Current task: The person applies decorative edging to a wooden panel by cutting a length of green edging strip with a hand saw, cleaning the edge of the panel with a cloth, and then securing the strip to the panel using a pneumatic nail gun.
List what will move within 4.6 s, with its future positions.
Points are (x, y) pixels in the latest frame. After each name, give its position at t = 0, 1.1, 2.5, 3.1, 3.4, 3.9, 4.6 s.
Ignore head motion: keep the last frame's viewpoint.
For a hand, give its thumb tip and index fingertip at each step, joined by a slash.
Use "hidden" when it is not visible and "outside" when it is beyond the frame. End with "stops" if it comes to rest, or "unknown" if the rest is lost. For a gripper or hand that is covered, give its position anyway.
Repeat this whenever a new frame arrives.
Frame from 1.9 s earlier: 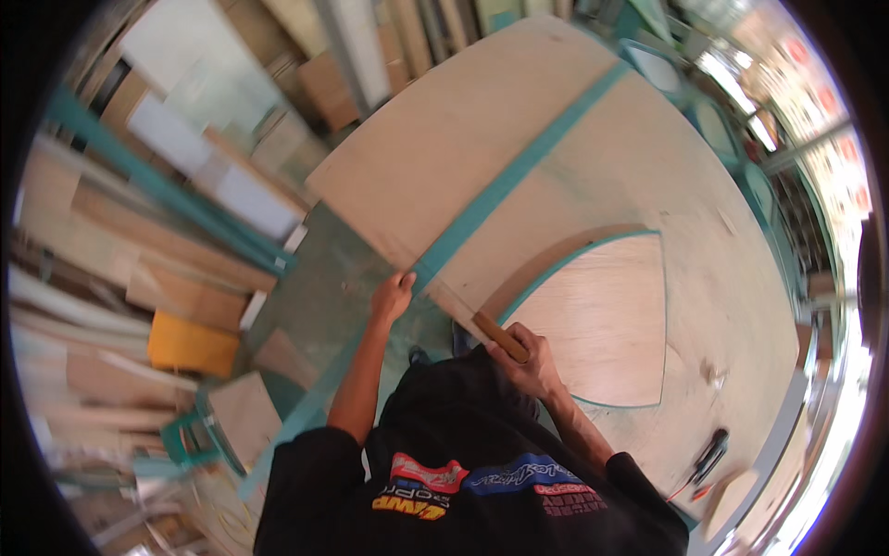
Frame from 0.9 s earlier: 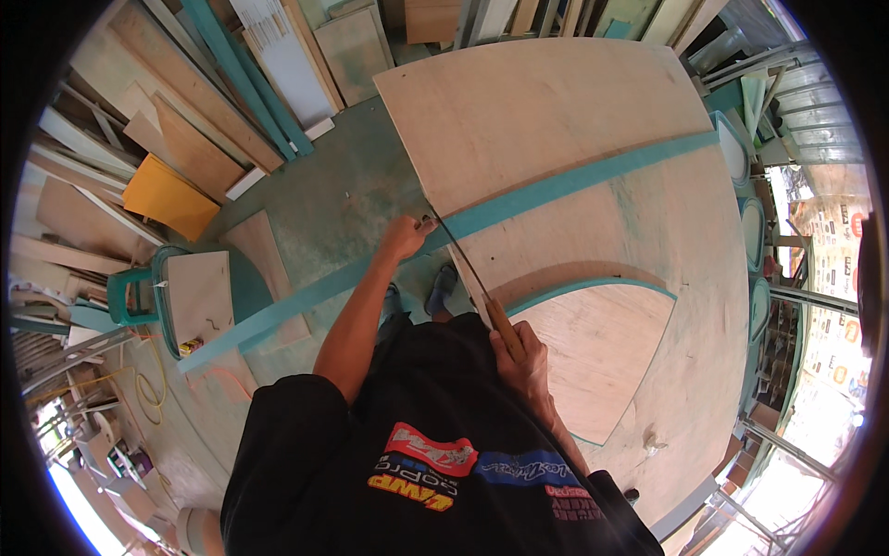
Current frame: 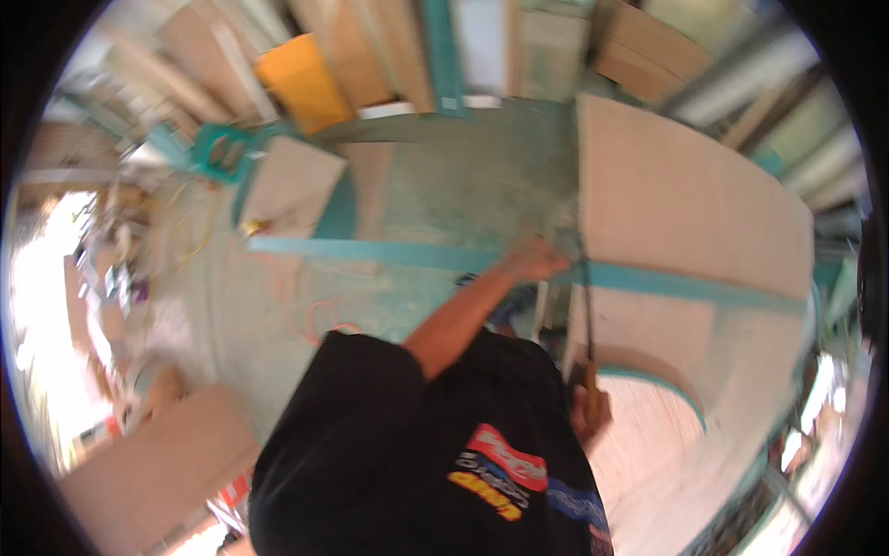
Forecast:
hand saw with wooden handle: (590, 354) (583, 310) (579, 300) (581, 331) (574, 311) (574, 307) (578, 274)
long green edging strip: (500, 263) (546, 259) (541, 261) (538, 262) (539, 261) (534, 261) (544, 262)
left hand: (569, 265)/(549, 266) (558, 253)/(526, 252) (556, 256)/(524, 257) (549, 257)/(517, 259) (549, 255)/(518, 258) (549, 255)/(519, 256) (557, 256)/(525, 257)
right hand: (581, 389)/(583, 401) (578, 339)/(581, 355) (576, 328)/(578, 339) (575, 343)/(577, 350) (572, 333)/(572, 347) (570, 336)/(570, 346) (567, 303)/(569, 312)

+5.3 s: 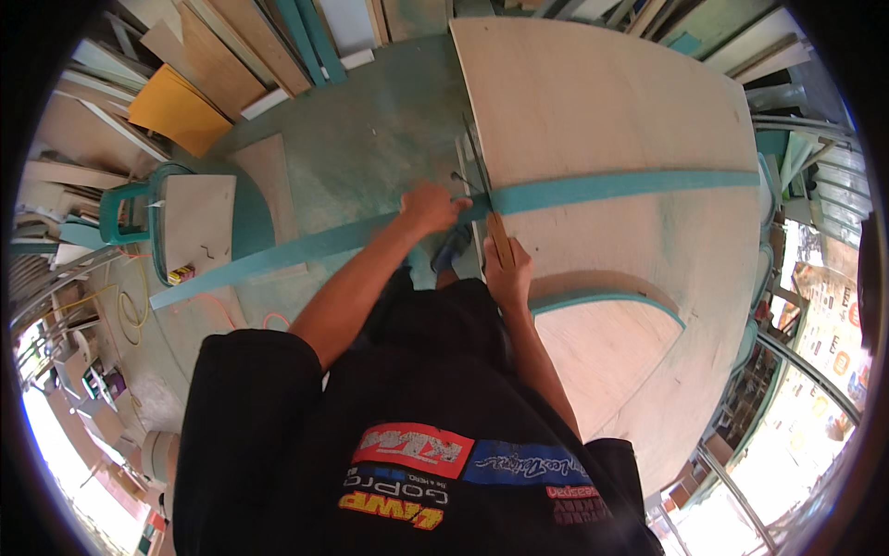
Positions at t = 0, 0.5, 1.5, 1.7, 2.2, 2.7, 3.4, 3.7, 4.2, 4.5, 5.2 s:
hand saw with wooden handle: (490, 208) (499, 257) (509, 276) (492, 234) (524, 299) (494, 244) (528, 316) (504, 259) (501, 251) (514, 312) hidden
long green edging strip: (456, 213) (450, 214) (456, 231) (461, 229) (465, 240) (462, 240) (459, 239) (464, 236) (463, 226) (458, 228) (305, 280)
left hand: (470, 203)/(439, 212) (466, 203)/(436, 213) (466, 223)/(437, 233) (469, 220)/(440, 228) (476, 226)/(445, 237) (474, 230)/(445, 241) (471, 230)/(442, 243) (476, 225)/(446, 234) (475, 220)/(445, 228) (467, 223)/(437, 230) (488, 237)/(463, 240)
right hand: (492, 242)/(497, 254) (506, 284)/(512, 288) (511, 299)/(519, 309) (493, 263)/(500, 272) (529, 341)/(535, 349) (494, 274)/(501, 281) (529, 350)/(533, 357) (504, 292)/(511, 298) (502, 285)/(506, 289) (515, 340)/(518, 342) (466, 250)/(464, 235)

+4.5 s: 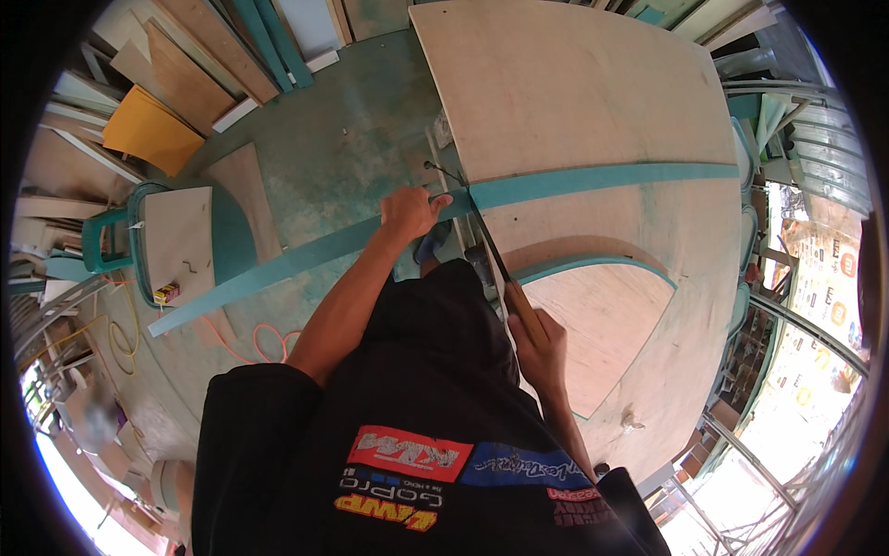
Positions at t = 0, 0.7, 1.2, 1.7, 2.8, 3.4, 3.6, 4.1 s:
hand saw with wooden handle: (507, 279) hidden hidden hidden (458, 249) (467, 317) (443, 375) (488, 497)
long green edging strip: (444, 206) (287, 278) (247, 255) (155, 69) (590, 56) (587, 44) stops
left hand: (453, 197)/(423, 207) (475, 207)/(450, 214) (470, 193)/(453, 195) (365, 226)/(362, 223) (350, 111)/(366, 103) (504, 111)/(495, 94) (526, 160)/(537, 133) (517, 158)/(537, 127)
right hand: (510, 308)/(514, 311) (453, 227)/(450, 213) (419, 213)/(417, 202) (425, 225)/(426, 215) (438, 255)/(436, 236) (447, 326)/(452, 314) (424, 387)/(427, 384) (465, 508)/(459, 496)

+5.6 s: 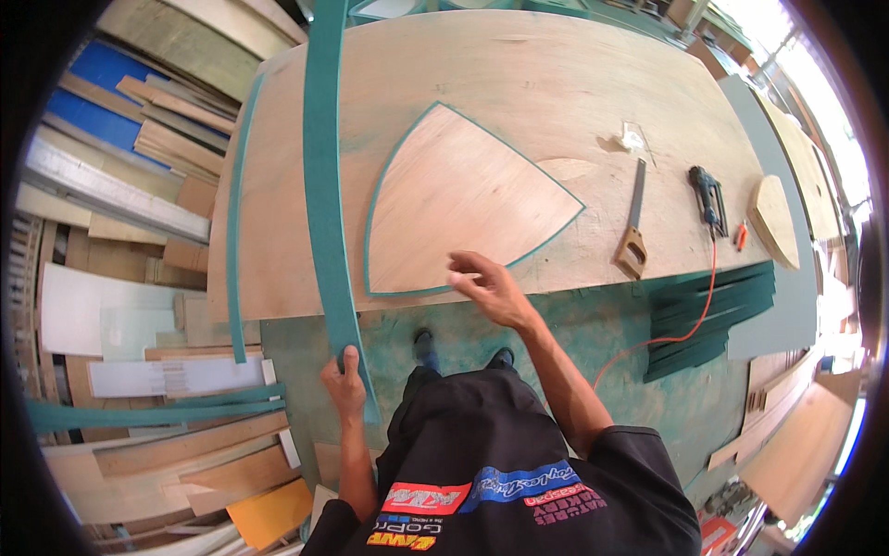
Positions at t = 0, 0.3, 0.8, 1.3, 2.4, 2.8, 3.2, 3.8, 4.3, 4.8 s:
hand saw with wooden handle: (633, 225) (633, 225) (633, 225) (633, 225) (633, 225) (633, 225) (633, 225) (633, 225) (607, 372) (530, 364)
green edging strip: (324, 195) (484, 154) (696, 256) (678, 228) (673, 282) stops
shield-shaped plywood panel with green edging: (458, 206) (458, 206) (458, 206) (458, 206) (467, 232) (475, 263) (518, 202) (543, 174) (512, 191) (543, 181)
left hand: (351, 346)/(357, 368) (478, 309)/(480, 318) (475, 329)/(472, 338) (537, 278)/(525, 281) (340, 303)/(337, 315) (294, 320)/(309, 317) (483, 70)/(469, 55) (584, 37)/(586, 34) (565, 26)/(567, 33) (625, 95)/(613, 59)
right hand: (454, 275)/(455, 254) (466, 252)/(472, 205) (668, 332)/(684, 319) (658, 305)/(676, 298) (570, 246)/(573, 235) (580, 290)/(582, 276) (572, 316)/(576, 299) (609, 251)/(623, 250) (562, 376)/(556, 381) (488, 365)/(482, 376)

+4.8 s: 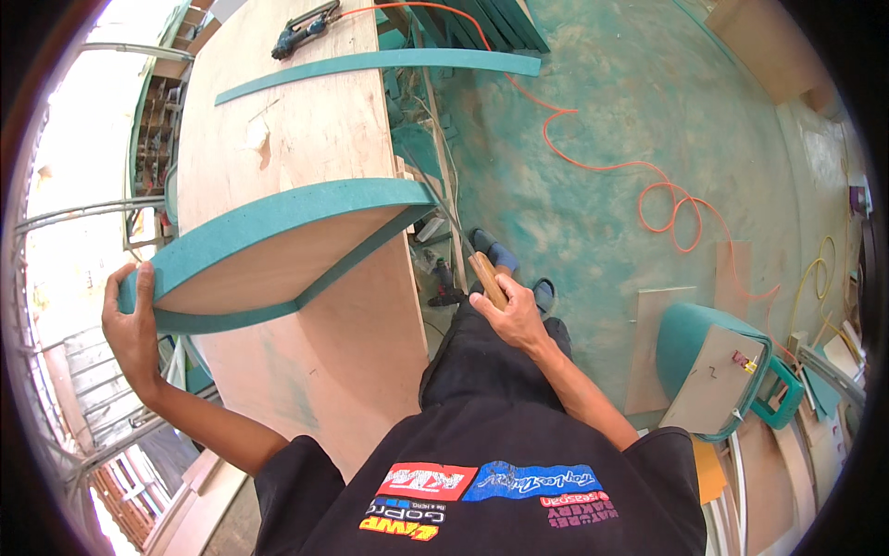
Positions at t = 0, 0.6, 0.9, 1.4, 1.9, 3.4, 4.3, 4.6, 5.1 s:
hand saw with wooden handle: (469, 250) (475, 260) (470, 252) (458, 235) (466, 246) (458, 232) (456, 229) (452, 227) (459, 236)
shield-shaped plywood panel with green edging: (278, 257) (260, 250) (263, 267) (262, 269) (260, 265) (259, 258) stops
left hand: (144, 267)/(133, 269) (418, 209)/(378, 186) (418, 206)/(379, 196) stops
right hand: (474, 299)/(495, 299) (490, 303)/(507, 313) (483, 288)/(501, 305) (471, 279)/(487, 295) (471, 278)/(488, 293) (466, 269)/(487, 295) (464, 263)/(481, 291) (458, 258)/(477, 285) (464, 262)/(483, 291)

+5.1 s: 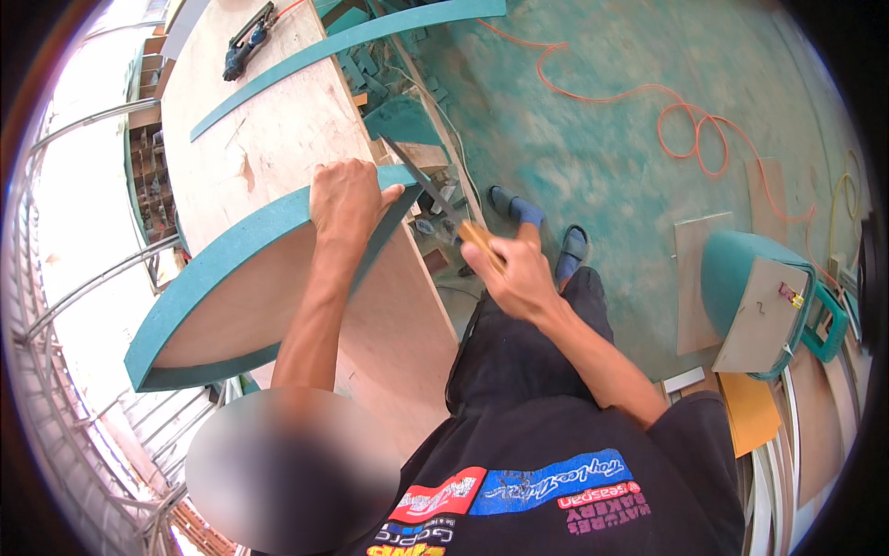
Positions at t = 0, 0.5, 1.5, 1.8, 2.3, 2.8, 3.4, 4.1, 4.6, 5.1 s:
hand saw with wooden handle: (456, 218) (448, 210) (459, 224) (456, 222) (454, 222) (448, 212) (442, 208) (438, 196) (522, 165) outside
shield-shaped plywood panel with green edging: (256, 289) (256, 287) (256, 290) (254, 288) (255, 291) (256, 293) (256, 298) (254, 293) (280, 294) (307, 333)
left hand: (404, 193)/(355, 197) (401, 194)/(354, 196) (403, 193)/(353, 195) (403, 193)/(354, 193) (396, 192)/(357, 197) (398, 192)/(357, 197) (399, 194)/(353, 195) (401, 193)/(352, 193) (406, 202)/(364, 193) (388, 178)/(379, 183)
right hand: (465, 249)/(497, 272) (464, 247)/(491, 272) (475, 256)/(502, 285) (469, 253)/(499, 283) (466, 247)/(494, 281) (459, 235)/(486, 272) (450, 228)/(474, 268) (446, 214)/(475, 262) (548, 152)/(569, 204) (368, 11)/(392, 18)

